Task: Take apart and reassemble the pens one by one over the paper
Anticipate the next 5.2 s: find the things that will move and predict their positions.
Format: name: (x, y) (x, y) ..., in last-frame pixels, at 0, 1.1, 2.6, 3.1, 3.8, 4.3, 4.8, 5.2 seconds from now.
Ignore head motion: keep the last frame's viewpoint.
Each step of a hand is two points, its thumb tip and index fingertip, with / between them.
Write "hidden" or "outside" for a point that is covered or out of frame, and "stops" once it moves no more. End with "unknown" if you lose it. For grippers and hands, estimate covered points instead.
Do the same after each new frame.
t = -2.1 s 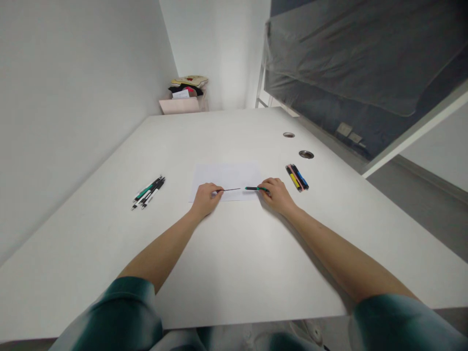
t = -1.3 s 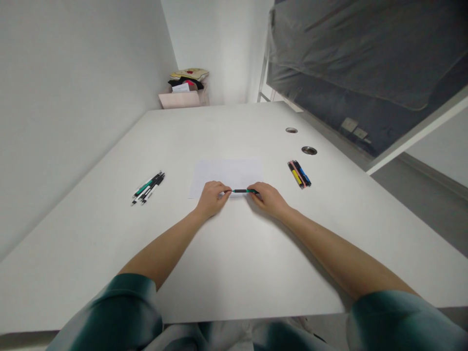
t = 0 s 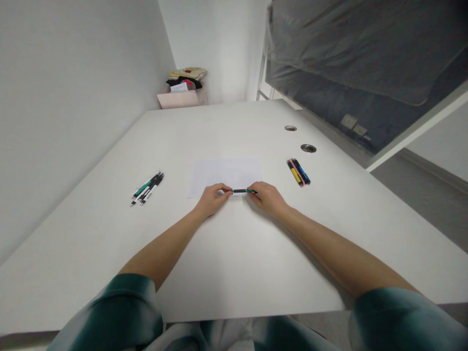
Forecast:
green pen with black grip: (248, 191) (247, 190) (247, 190) (247, 189) (244, 189) (248, 182) (250, 183) (271, 180)
right hand: (250, 193)/(246, 193) (250, 192)/(246, 192) (249, 192)/(246, 191) (248, 190)/(245, 189) (252, 192)/(248, 187) (268, 177)/(257, 178) (270, 169)/(258, 177) (261, 178)/(254, 178)

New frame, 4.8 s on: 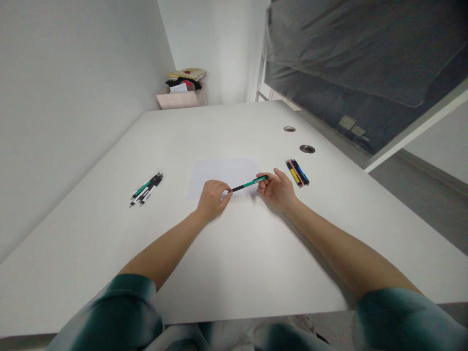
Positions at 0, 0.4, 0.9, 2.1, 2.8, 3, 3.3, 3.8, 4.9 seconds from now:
green pen with black grip: (249, 183) (271, 181) (276, 180) (272, 183) (251, 183) (251, 183) (247, 186) (245, 193) (291, 173)
right hand: (269, 170)/(257, 178) (260, 179)/(254, 178) (261, 182)/(265, 185) (252, 182)/(257, 186) (271, 165)/(251, 183) (270, 166)/(251, 183) (260, 175)/(250, 186) (256, 197)/(255, 199) (293, 177)/(295, 181)

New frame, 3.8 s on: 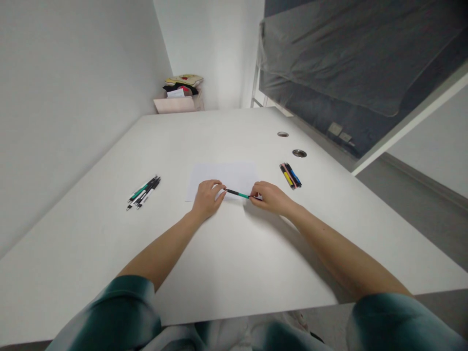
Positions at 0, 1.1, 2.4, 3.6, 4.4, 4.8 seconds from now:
green pen with black grip: (243, 195) (286, 175) hidden (286, 178) stops
left hand: (224, 192)/(226, 188) (223, 193)/(223, 188) (214, 194)/(212, 188) (205, 198)/(204, 191) stops
right hand: (253, 198)/(252, 200) (287, 180)/(290, 183) (276, 179)/(281, 187) (268, 191)/(276, 200) stops

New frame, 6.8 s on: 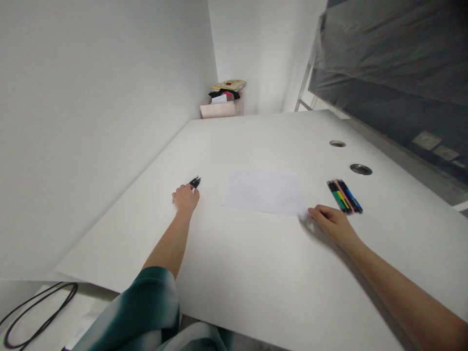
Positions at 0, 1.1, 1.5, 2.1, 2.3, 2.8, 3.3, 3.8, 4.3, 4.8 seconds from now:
left hand: (195, 190)/(192, 189) (257, 199)/(254, 194) (255, 197)/(252, 193) (253, 195)/(250, 191) stops
right hand: (308, 210)/(318, 223) (287, 200)/(284, 199) (289, 199)/(289, 197) stops

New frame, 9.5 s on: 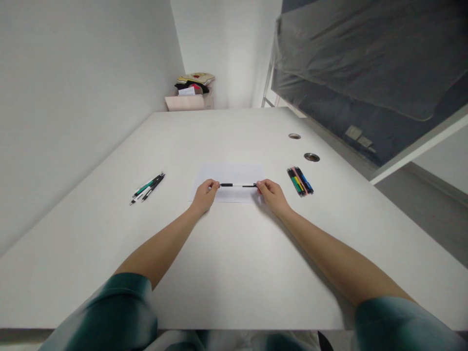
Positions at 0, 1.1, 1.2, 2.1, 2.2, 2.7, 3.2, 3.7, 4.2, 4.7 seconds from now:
white pen with black grip: (238, 185) (237, 185) (237, 185) (239, 184) (240, 182) (245, 184) (246, 191) (246, 190) (246, 190) (249, 188)
left hand: (217, 183)/(218, 189) (217, 182)/(217, 191) (217, 182)/(217, 191) (219, 182)/(218, 187) (221, 183)/(220, 185) (227, 186)/(228, 185) (229, 185)/(227, 194) (230, 183)/(224, 194) (228, 181)/(226, 194) (228, 188)/(230, 188)
right hand: (257, 182)/(258, 191) (257, 181)/(258, 192) (257, 181)/(259, 192) (259, 181)/(259, 190) (260, 181)/(259, 186) (257, 188)/(253, 182) (246, 193)/(244, 193) (245, 192)/(243, 193) (245, 193)/(243, 193) (250, 192)/(246, 189)

